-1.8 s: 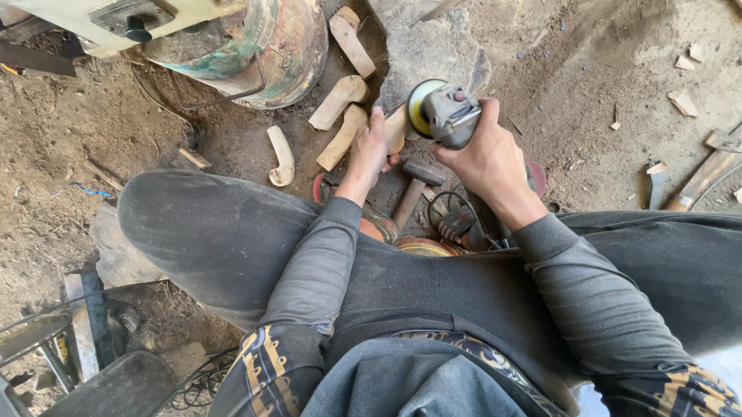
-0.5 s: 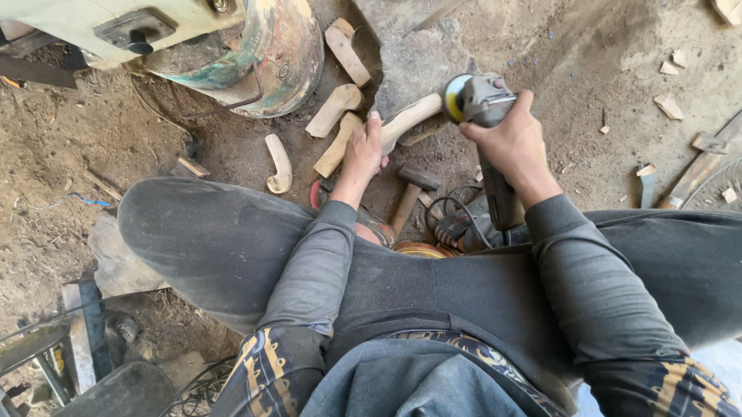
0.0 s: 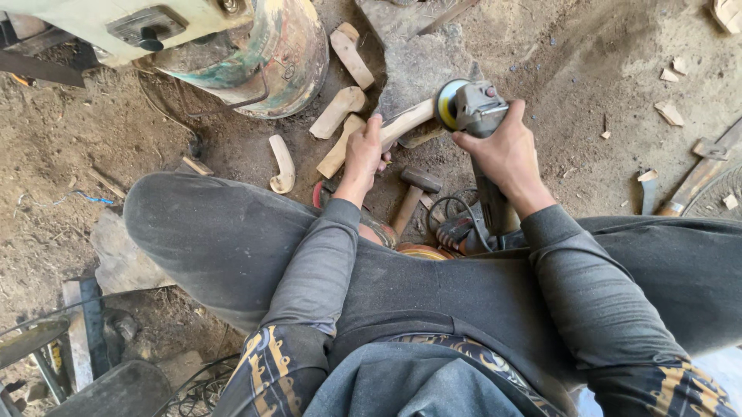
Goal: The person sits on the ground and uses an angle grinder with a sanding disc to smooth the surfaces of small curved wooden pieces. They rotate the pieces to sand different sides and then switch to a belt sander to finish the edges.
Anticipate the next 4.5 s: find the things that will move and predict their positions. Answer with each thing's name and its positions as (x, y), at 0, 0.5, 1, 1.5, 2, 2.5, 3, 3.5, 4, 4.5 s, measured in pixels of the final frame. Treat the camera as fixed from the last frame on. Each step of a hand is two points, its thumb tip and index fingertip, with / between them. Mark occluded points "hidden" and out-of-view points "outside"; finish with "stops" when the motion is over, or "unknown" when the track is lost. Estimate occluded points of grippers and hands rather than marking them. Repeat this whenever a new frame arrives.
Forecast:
angle grinder with yellow sanding disc: (483, 126) (456, 134) (494, 122) (441, 144) (488, 124) (469, 138) (460, 146) (493, 122) (458, 143) (447, 150)
curved pale wooden handle piece: (403, 123) (396, 129) (404, 121) (385, 134) (406, 127) (402, 133) (399, 136) (407, 131) (397, 137) (391, 139)
right hand: (455, 136)/(506, 104) (434, 152)/(481, 114) (466, 130)/(519, 106) (424, 165)/(465, 127) (460, 132)/(514, 106) (448, 152)/(494, 116) (441, 166)/(486, 123) (465, 129)/(517, 103) (437, 160)/(481, 118) (428, 169)/(472, 124)

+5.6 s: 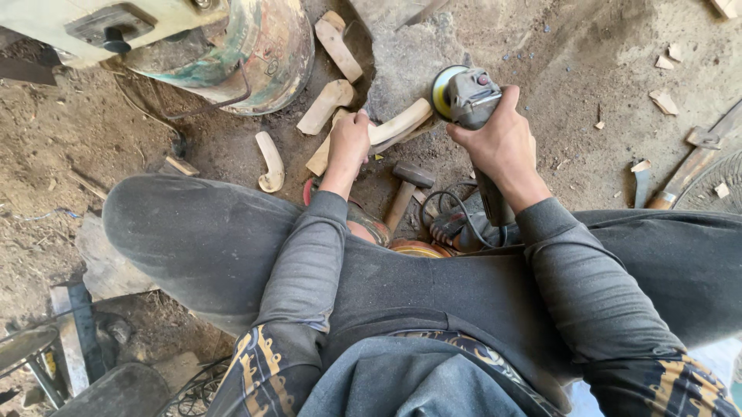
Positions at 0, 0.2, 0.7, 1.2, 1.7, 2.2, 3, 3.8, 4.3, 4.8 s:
angle grinder with yellow sanding disc: (477, 117) (455, 133) (473, 119) (438, 143) (466, 125) (455, 130) (436, 131) (472, 107) (482, 106) (479, 110)
curved pale wooden handle piece: (399, 125) (390, 130) (398, 126) (381, 132) (394, 126) (391, 127) (380, 130) (398, 126) (380, 105) (380, 106)
left hand: (364, 109)/(374, 127) (363, 109)/(372, 128) (365, 106)/(371, 123) (362, 102)/(371, 120) (361, 102)/(361, 117) (360, 102)/(362, 117) (368, 123)/(365, 105) (364, 132)/(366, 118) (348, 109)/(378, 130) (350, 106)/(371, 117)
right hand: (450, 129)/(502, 98) (433, 152)/(479, 110) (449, 133)/(499, 100) (421, 165)/(463, 116) (441, 137)/(492, 105) (435, 147)/(478, 107) (417, 149)/(462, 110) (449, 123)/(499, 87) (451, 111)/(505, 88) (451, 118)/(503, 92)

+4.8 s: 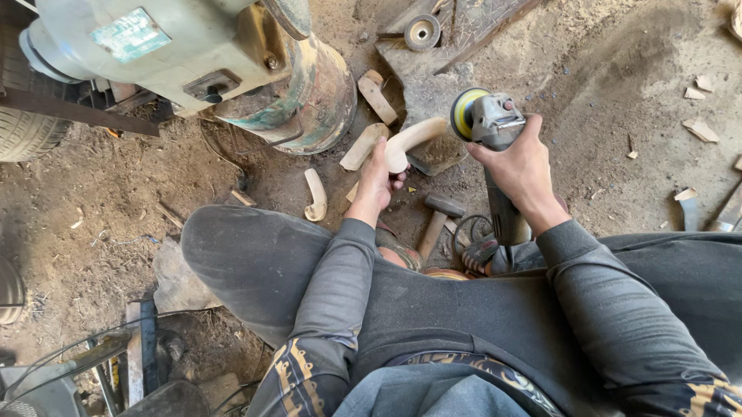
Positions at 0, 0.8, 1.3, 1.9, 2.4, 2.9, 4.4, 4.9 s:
angle grinder with yellow sanding disc: (499, 139) (468, 151) (498, 139) (450, 158) (491, 143) (474, 151) (479, 145) (451, 161)
curved pale wooden handle piece: (409, 138) (412, 151) (418, 137) (409, 155) (423, 142) (416, 144) (424, 145) (411, 156)
left hand: (382, 138)/(401, 148) (395, 140)/(401, 149) (388, 137)/(408, 145) (393, 140)/(409, 142) (399, 141)/(413, 139) stops
right hand: (471, 147)/(522, 123) (447, 168)/(493, 134) (473, 151)/(524, 124) (440, 180)/(475, 134) (471, 156)/(516, 127) (456, 167)/(499, 133) (466, 161)/(505, 118) (441, 182)/(474, 136)

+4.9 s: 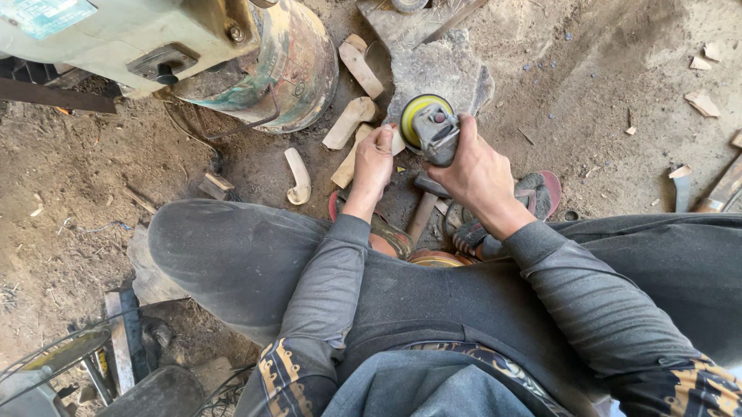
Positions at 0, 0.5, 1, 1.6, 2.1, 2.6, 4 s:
angle grinder with yellow sanding disc: (439, 146) (451, 140) (472, 129) (470, 129) (460, 136) (443, 143) (468, 127)
curved pale wooden handle piece: (398, 140) (404, 133) (413, 127) (412, 126) (406, 129) (399, 140) (412, 129)
left hand: (387, 126)/(394, 126) (394, 128)/(394, 125) (399, 132)/(395, 123) (400, 129)/(393, 122) (403, 131)/(394, 118) (393, 124)/(390, 126) (391, 125)/(399, 140)
right hand: (429, 169)/(463, 118) (437, 161)/(476, 111) (452, 147)/(498, 103) (453, 148)/(498, 100) (443, 156)/(487, 111) (429, 166)/(468, 114) (454, 143)/(496, 99)

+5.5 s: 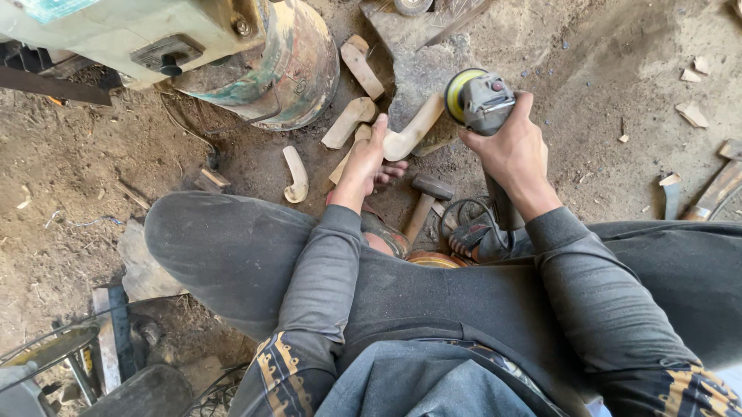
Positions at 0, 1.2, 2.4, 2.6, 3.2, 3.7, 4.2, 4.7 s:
angle grinder with yellow sanding disc: (489, 122) (471, 127) (503, 146) (491, 159) (519, 156) (524, 164) (502, 170) (502, 170)
curved pale wooden handle piece: (414, 130) (415, 135) (407, 88) (407, 85) (365, 130) (352, 126) (349, 127) (383, 129)
left hand: (382, 120)/(397, 148) (407, 159)/(398, 141) (397, 133)/(406, 118) (398, 144)/(399, 97) (353, 112)/(391, 96) (333, 96)/(358, 89) (310, 84)/(353, 84) (364, 98)/(405, 95)
right hand: (464, 136)/(517, 101) (453, 144)/(498, 101) (502, 106)/(511, 101) (493, 119)/(491, 124) (538, 137)/(511, 118) (563, 143)/(517, 127) (519, 152)/(489, 134) (529, 138)/(494, 132)

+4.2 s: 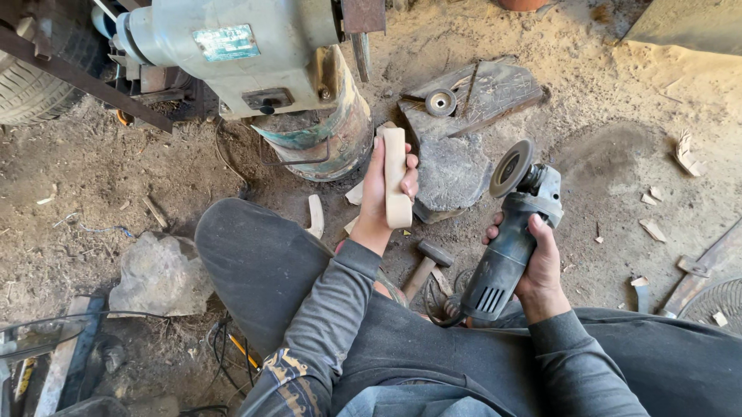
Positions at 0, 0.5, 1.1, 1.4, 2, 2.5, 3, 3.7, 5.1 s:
angle grinder with yellow sanding disc: (517, 232) (515, 233) (521, 220) (523, 224) (517, 221) (488, 218) (468, 220) (457, 227) (461, 225)
curved pale wooden handle piece: (397, 177) (418, 186) (415, 193) (425, 193) (429, 193) (424, 200) (418, 207) stops
left hand: (374, 139)/(408, 146) (408, 159)/(441, 163) (419, 203)/(411, 184) (422, 202)/(416, 189) (405, 187)/(418, 193) (411, 188)/(423, 207) stops
right hand: (534, 218)/(507, 204) (541, 210)/(509, 204) (543, 214)/(516, 194) (555, 206)/(513, 198) (528, 209)/(509, 194) (466, 224)/(506, 208) (449, 232)/(487, 212) (442, 240)/(482, 212) (442, 238)/(483, 214)

